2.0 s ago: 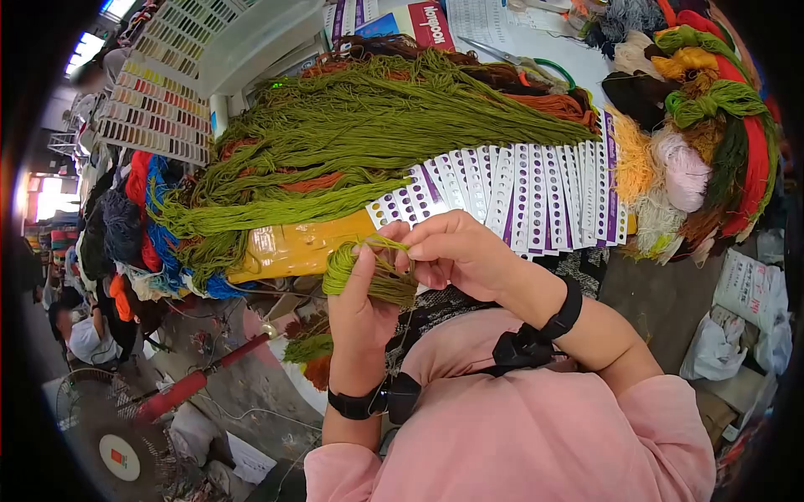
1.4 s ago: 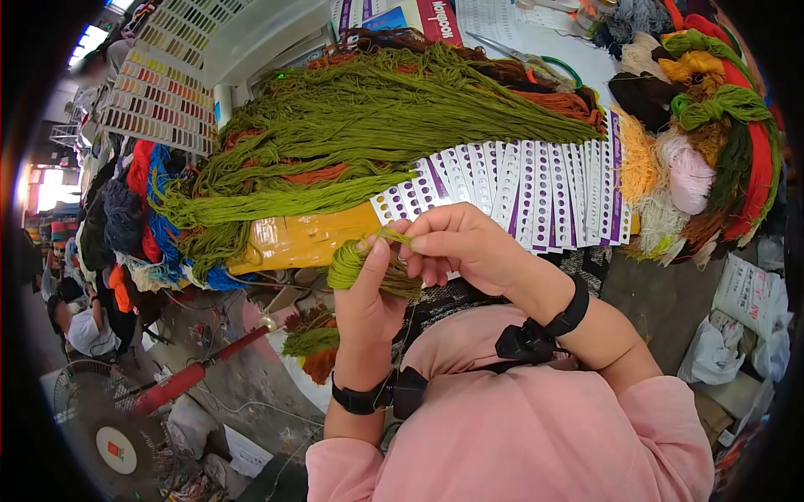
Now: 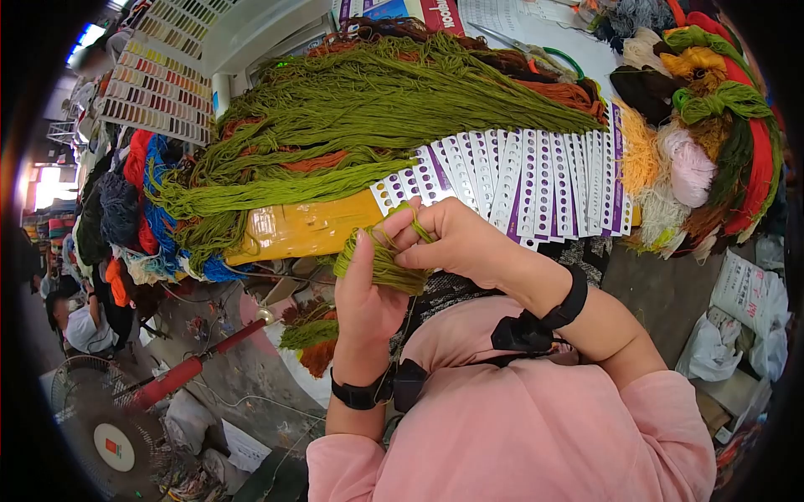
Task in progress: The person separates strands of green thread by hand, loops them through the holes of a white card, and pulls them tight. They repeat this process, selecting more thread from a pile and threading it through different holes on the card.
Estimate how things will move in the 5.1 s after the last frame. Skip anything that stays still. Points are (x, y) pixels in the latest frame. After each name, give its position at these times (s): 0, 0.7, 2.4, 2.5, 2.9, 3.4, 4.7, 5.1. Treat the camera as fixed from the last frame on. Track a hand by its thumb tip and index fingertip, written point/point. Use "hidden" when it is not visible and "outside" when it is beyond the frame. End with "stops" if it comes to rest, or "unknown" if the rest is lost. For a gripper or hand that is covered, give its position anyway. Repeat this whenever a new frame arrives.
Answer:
green thread bundle: (383, 266) (371, 270) (323, 304) (337, 324) (369, 234) (392, 160) (295, 225) (258, 245)
length of green thread strands: (418, 228) (421, 207) (550, 128) (609, 136) (554, 86) (516, 113) (395, 160) (326, 168)
left hand: (355, 230)/(409, 209) (349, 242)/(387, 219) (233, 356)/(233, 361) (225, 366)/(228, 361) (368, 178)/(381, 174) (429, 161)/(432, 164) (271, 173)/(274, 191) (226, 204)/(236, 202)
right hand: (401, 259)/(396, 257) (423, 226)/(424, 228) (675, 48)/(678, 55) (701, 39)/(699, 42) (479, 120)/(476, 118) (445, 176)/(447, 152) (441, 170)/(446, 145) (439, 174)/(444, 151)

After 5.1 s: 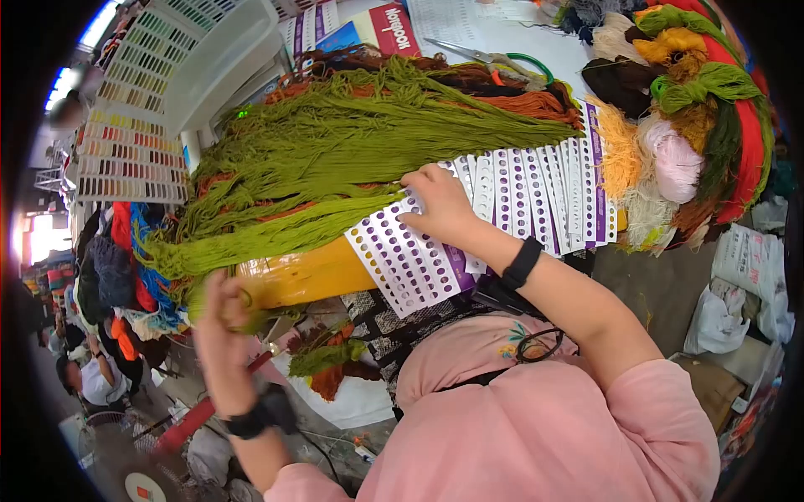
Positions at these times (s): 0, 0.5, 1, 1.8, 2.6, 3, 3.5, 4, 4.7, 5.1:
green thread bundle: (245, 314) (349, 309) (339, 314) (362, 318) (358, 317) (361, 317) (361, 322) (365, 323) (362, 327) (336, 339)
length of green thread strands: hidden hidden (374, 279) (387, 265) (382, 264) (387, 271) (383, 269) (392, 275) (399, 283) (411, 285)
left hand: (209, 282)/(218, 276) (328, 289)/(372, 261) (351, 295)/(372, 275) (344, 291)/(374, 268) (344, 288)/(365, 273) (346, 281)/(372, 263) (352, 292)/(360, 276) (331, 294)/(378, 268) (327, 301)/(374, 273) (352, 326)/(376, 332)
right hand: (407, 217)/(410, 192) (378, 291)/(375, 295) (393, 290)/(386, 295) (382, 295)/(376, 294) (396, 283)/(395, 289) (381, 297)/(379, 302) (388, 289)/(387, 289) (379, 311)/(378, 312) (403, 320)/(404, 311) (430, 305)/(435, 310)

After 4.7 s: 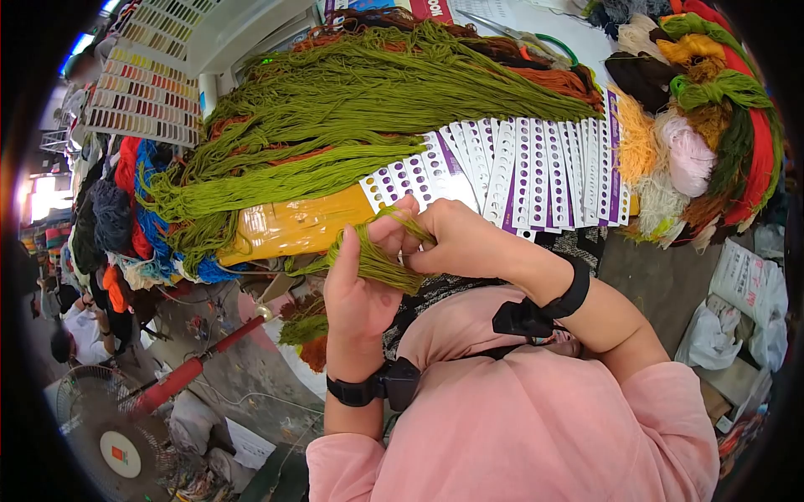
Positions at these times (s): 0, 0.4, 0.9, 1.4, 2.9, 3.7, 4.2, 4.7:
green thread bundle: (374, 264) (347, 267) (305, 275) (301, 300) (397, 177) (341, 199) (142, 289) (122, 324)
length of green thread strands: (415, 228) (430, 227) (519, 121) (643, 91) (524, 110) (420, 149) (283, 182) hidden
left hand: (342, 228)/(396, 204) (367, 254)/(392, 264) (232, 297)/(231, 311) (229, 256)/(234, 251) (399, 122)/(414, 125) (324, 149)/(322, 167) (53, 280)/(66, 263) (143, 294)/(149, 252)
right hand: (419, 262)/(419, 253) (454, 238)/(458, 245) (648, 57)/(638, 56) (666, 20)/(660, 19) (465, 148)/(460, 131) (449, 158)/(453, 130) (442, 162)/(448, 131) (434, 176)/(425, 158)

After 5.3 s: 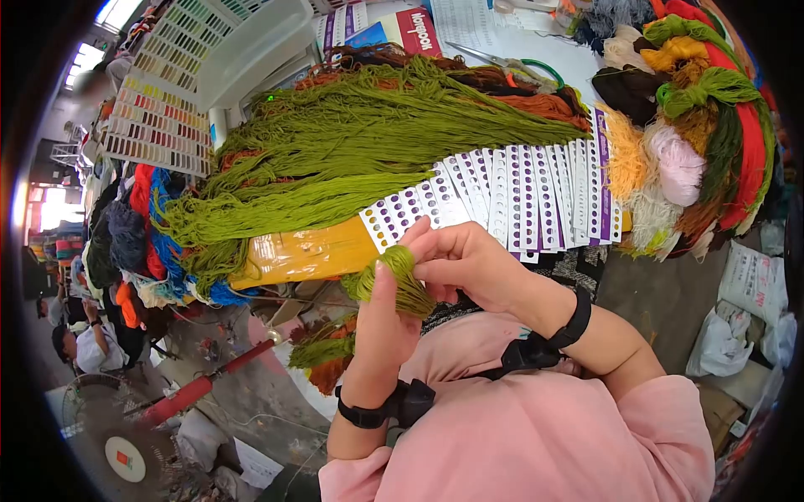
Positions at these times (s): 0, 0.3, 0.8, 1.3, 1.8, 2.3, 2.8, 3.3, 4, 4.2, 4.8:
green thread bundle: (397, 281) (393, 283) (401, 280) (395, 278) (394, 283) (383, 290) (387, 292) (385, 291) (394, 290) (394, 288) (387, 283)
length of green thread strands: hidden (417, 255) (420, 240) (429, 228) (431, 244) (429, 244) (421, 233) (426, 228) (425, 244) (428, 241) (422, 233)
left hand: (373, 259)/(427, 236) (378, 252)/(418, 235) (393, 247)/(418, 232) (373, 245)/(416, 227) (371, 249)/(419, 229) (355, 264)/(403, 246) (360, 267)/(402, 237) (353, 263)/(399, 234) (369, 259)/(410, 228) (368, 258)/(406, 228) (363, 254)/(397, 224)
right hand: (419, 267)/(414, 271) (444, 256)/(440, 263) (425, 267)/(422, 269) (439, 250)/(435, 256) (421, 274)/(413, 275) (429, 269)/(428, 272) (414, 255)/(406, 265) (418, 250)/(413, 258) (411, 271)/(407, 276) (411, 268)/(403, 270) (412, 255)/(403, 257)

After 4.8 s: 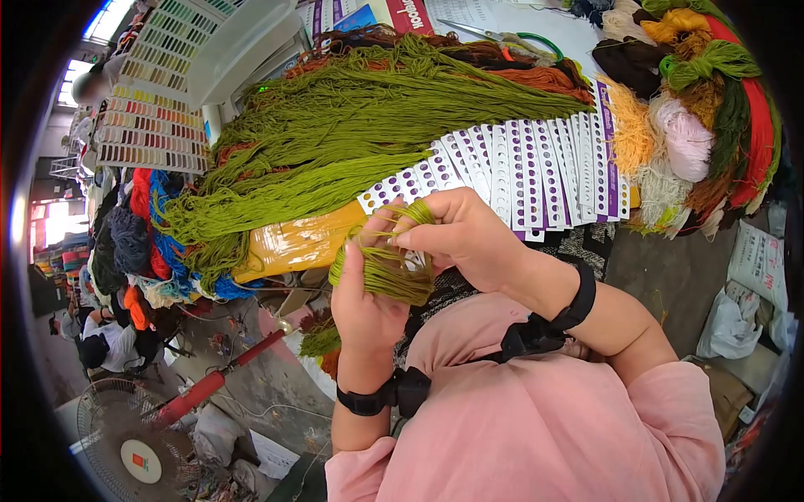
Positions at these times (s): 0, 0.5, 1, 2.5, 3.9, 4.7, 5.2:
green thread bundle: (379, 270) (363, 272) (333, 324) (399, 166) (361, 231) (353, 247) (355, 251)
length of green thread strands: (415, 215) (424, 244) (611, 120) (530, 100) hidden hidden hidden
left hand: (353, 240)/(389, 206) (317, 238)/(329, 253) (204, 369)/(205, 367) (421, 139)/(425, 141) (334, 213)/(376, 190) (339, 229)/(369, 207) (327, 229)/(372, 198)
right hand: (404, 239)/(395, 241) (472, 233)/(471, 235) unknown

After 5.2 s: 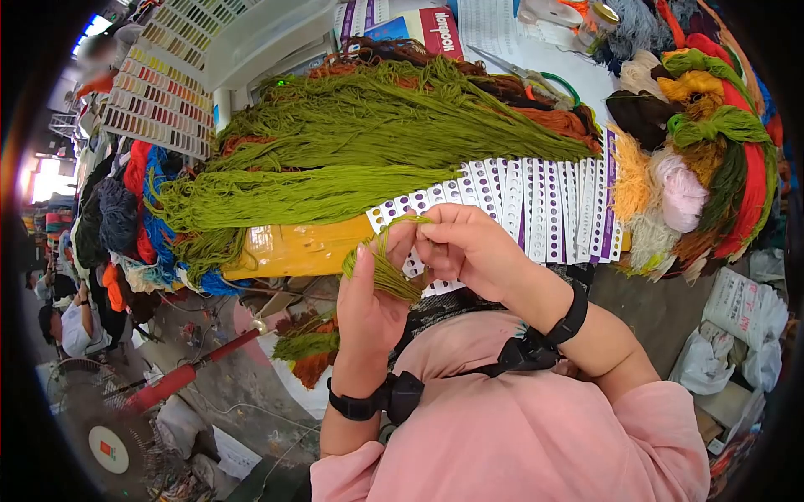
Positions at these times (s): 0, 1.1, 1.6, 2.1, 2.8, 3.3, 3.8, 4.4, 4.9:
green thread bundle: (383, 272) (386, 274) (389, 279) (388, 282) (391, 282) (376, 276) (372, 288) (287, 349) (379, 208)
length of green thread strands: (408, 221) (417, 221) (424, 234) (424, 242) (423, 242) (417, 234) (446, 255) (645, 154) (571, 132)
left hand: (357, 247)/(403, 221) (360, 246)/(400, 228) (366, 249)/(408, 226) (362, 249)/(409, 226) (364, 248)/(409, 224) (375, 258)/(397, 245) (337, 243)/(346, 266) (174, 361)/(178, 359) (468, 177)/(468, 182)
right hand: (422, 228)/(421, 240) (429, 236)/(424, 244) (406, 268)/(404, 268) (409, 273)/(400, 265) (405, 268)/(399, 267) (412, 259)/(408, 261) (491, 252)/(490, 255) (741, 107)/(743, 111) (501, 165)/(504, 163)

